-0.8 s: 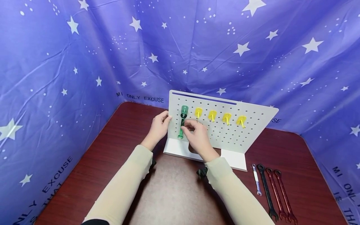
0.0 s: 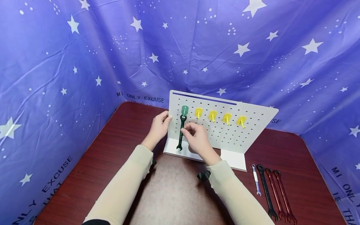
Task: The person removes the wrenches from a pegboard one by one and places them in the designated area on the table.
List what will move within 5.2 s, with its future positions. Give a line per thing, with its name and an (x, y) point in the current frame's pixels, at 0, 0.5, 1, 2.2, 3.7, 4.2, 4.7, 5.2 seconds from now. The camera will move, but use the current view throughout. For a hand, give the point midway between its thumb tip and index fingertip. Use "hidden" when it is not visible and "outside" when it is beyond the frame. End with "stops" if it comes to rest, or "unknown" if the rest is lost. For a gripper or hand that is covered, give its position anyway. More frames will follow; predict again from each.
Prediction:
green ratchet wrench: (181, 133) (182, 136) (181, 137) (199, 146) (218, 155) (223, 157) (229, 159) (237, 161)
right hand: (184, 130) (184, 133) (184, 132) (202, 142) (222, 151) (228, 153) (234, 154) (242, 157)

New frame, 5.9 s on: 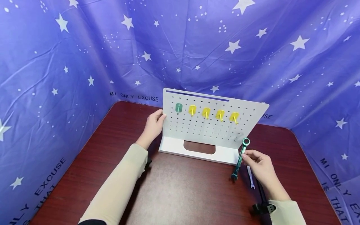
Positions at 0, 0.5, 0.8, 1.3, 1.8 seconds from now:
green ratchet wrench: (240, 160) (248, 163) (252, 164) (259, 169) (267, 173)
right hand: (245, 155) (254, 158) (258, 160) (265, 165) (272, 169)

